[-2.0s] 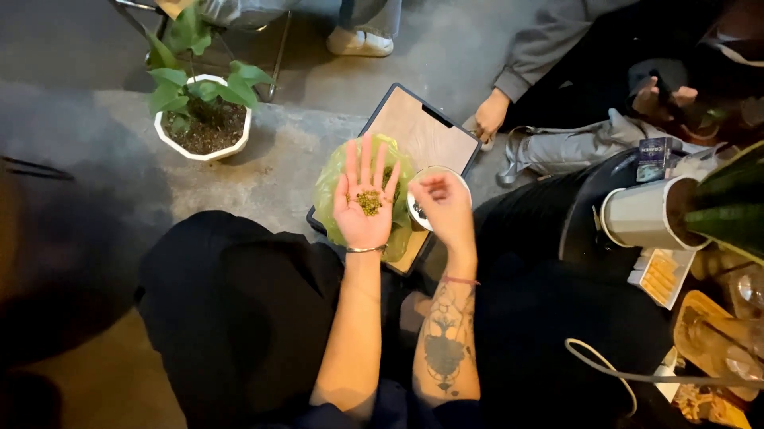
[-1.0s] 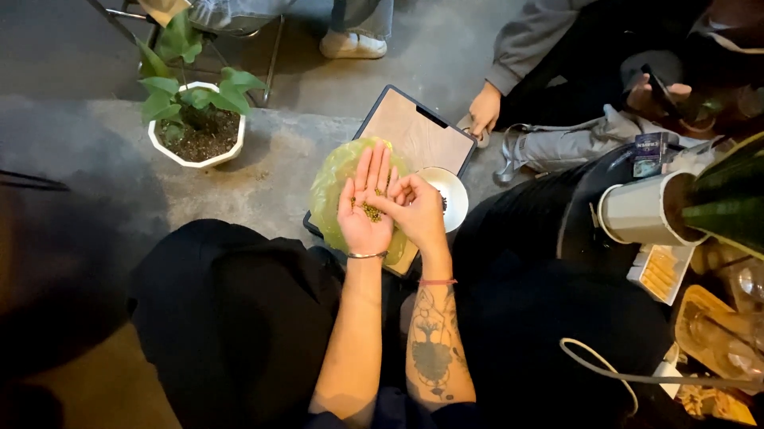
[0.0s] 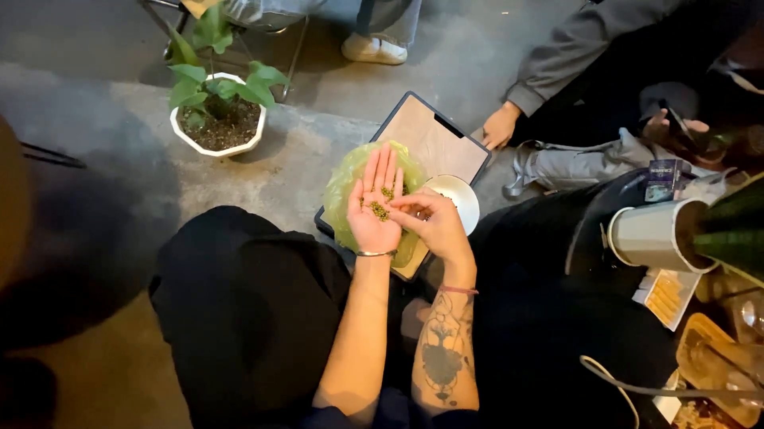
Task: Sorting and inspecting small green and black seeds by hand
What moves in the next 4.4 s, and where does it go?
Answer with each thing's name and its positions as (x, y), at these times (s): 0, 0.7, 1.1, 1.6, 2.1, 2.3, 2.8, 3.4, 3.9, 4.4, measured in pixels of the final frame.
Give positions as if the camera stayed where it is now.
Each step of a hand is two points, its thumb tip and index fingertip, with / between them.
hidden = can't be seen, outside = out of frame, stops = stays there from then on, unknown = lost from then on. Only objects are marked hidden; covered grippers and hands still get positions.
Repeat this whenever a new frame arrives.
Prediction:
right hand: (388, 218)/(391, 201) (413, 209)/(415, 194) (391, 224)/(391, 210) (398, 215)/(398, 205) (401, 222)/(400, 214) (398, 222)/(396, 211) (393, 222)/(393, 212) (405, 213)/(399, 203) (403, 211)/(403, 202) (386, 217)/(386, 205)

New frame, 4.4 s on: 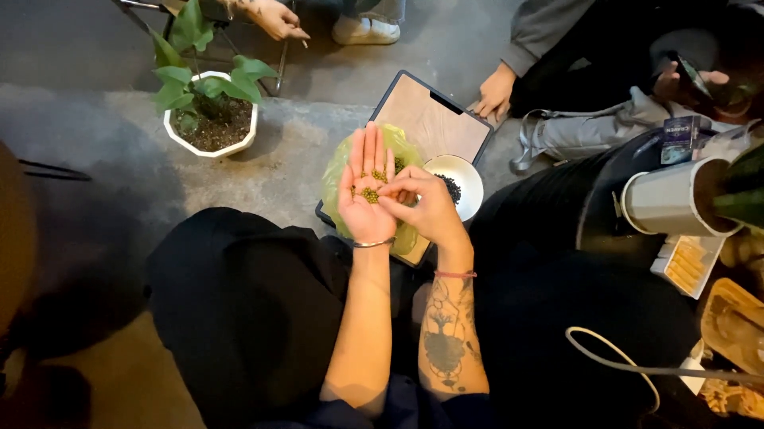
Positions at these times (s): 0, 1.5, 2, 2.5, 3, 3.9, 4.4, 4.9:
left hand: (349, 168)/(359, 132) (353, 168)/(358, 134) (352, 165)/(358, 135) (353, 164)/(359, 138) (355, 167)/(361, 136) (359, 167)/(380, 138) (359, 196)/(370, 178) (401, 277)/(407, 270)
right hand: (380, 203)/(379, 191) (419, 168)/(425, 161) (380, 202)/(375, 190) (375, 207)/(372, 192) (389, 189)/(382, 183) (380, 187)/(379, 179) (446, 179)/(451, 179) (480, 273)/(485, 271)

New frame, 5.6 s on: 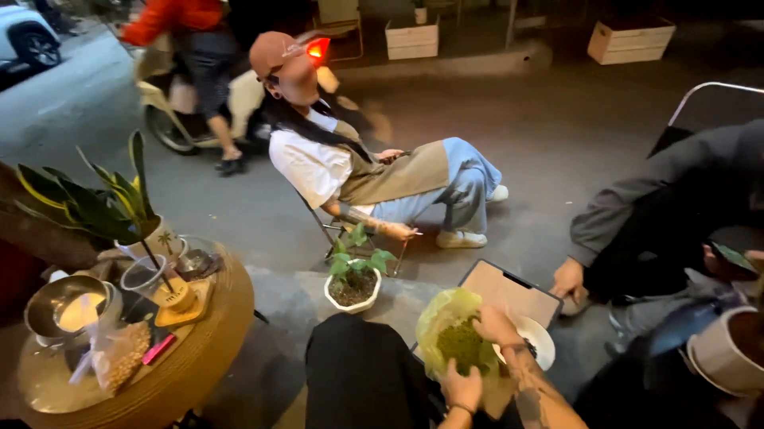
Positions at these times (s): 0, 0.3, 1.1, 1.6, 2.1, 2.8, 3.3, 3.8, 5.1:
green plastic bag of seeds: (460, 340) (418, 267) (407, 244) (408, 238) (413, 235) (528, 305) (404, 235) (394, 230) (395, 241)
left hand: (474, 368)/(453, 357) (420, 293)/(409, 289) (403, 271)/(391, 264) (405, 250)/(387, 236) (412, 256)/(380, 239) (532, 330)/(504, 305) (410, 260)/(377, 245) (400, 258)/(374, 244) (395, 281)/(369, 264)
right hand: (473, 321)/(475, 320) (437, 239)/(443, 239) (418, 223)/(427, 218) (411, 211)/(407, 197) (425, 204)/(423, 197) (556, 297)/(556, 295) (432, 206)/(422, 195) (412, 226)/(405, 223) (412, 233)/(404, 223)

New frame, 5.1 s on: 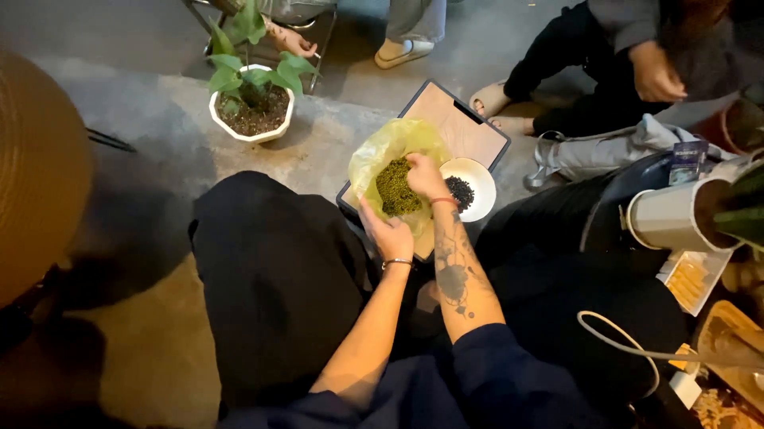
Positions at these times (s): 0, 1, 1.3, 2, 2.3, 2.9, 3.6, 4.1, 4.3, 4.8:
handful of green seeds: hidden hidden hidden hidden hidden hidden (416, 166) (398, 176) (399, 175) (389, 178)
left hand: (387, 222)/(361, 198) (392, 216)/(367, 190) (394, 214)/(369, 192) (395, 213)/(369, 192) (395, 209)/(367, 189) (385, 187)/(379, 176) (384, 140)/(409, 121) (382, 152)/(397, 129) (381, 158)/(395, 145) (375, 156)/(387, 129)
right hand: (412, 170)/(405, 157) (389, 158)/(398, 149) (381, 171)/(391, 150) (379, 166)/(386, 158) (379, 163)/(383, 165) (405, 133)/(413, 164) (429, 136)/(411, 153) (448, 135)/(400, 138) (463, 132)/(398, 128) (444, 125)/(407, 136)

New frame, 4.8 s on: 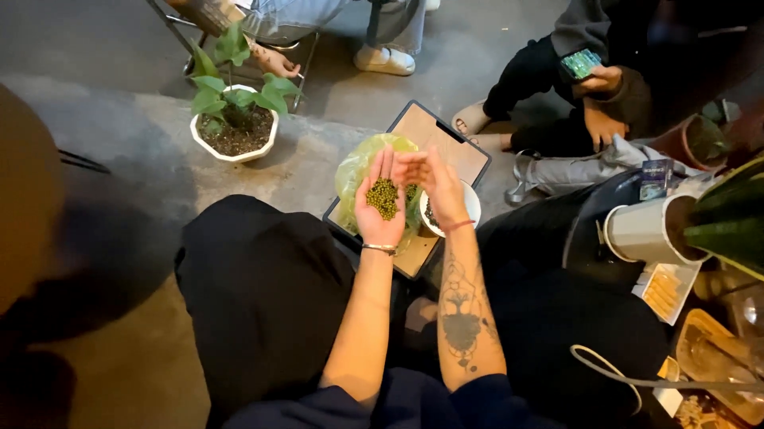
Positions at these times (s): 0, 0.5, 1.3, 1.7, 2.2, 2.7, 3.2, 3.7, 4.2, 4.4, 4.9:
right hand: (436, 148)/(400, 158) (392, 207)/(391, 193) (435, 192)/(437, 188) (430, 187)/(431, 182) (395, 205)/(399, 191) (441, 205)/(439, 196) (395, 196)/(395, 184) (432, 193)/(434, 187) (398, 190)/(393, 179) (397, 191)/(394, 182) (432, 197)/(431, 190)

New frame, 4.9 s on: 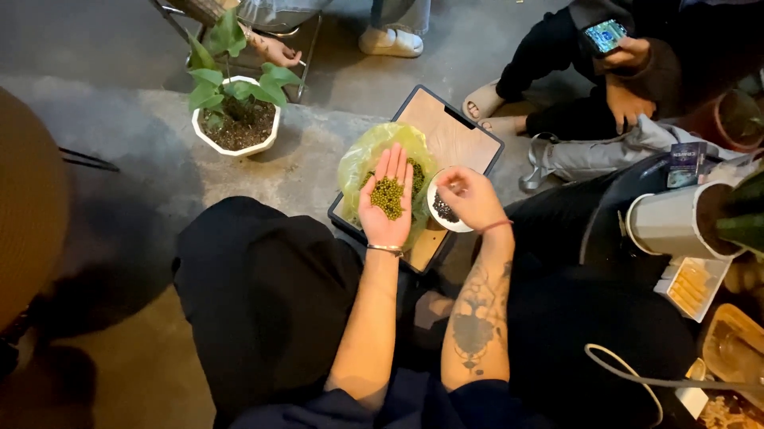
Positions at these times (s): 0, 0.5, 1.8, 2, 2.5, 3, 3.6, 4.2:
right hand: (438, 190)/(438, 182) (399, 206)/(405, 200) (398, 188)/(398, 178) (397, 189)/(398, 178) (398, 190)/(400, 181) (398, 185)/(397, 178) (436, 185)/(439, 183) (405, 184)/(407, 180)

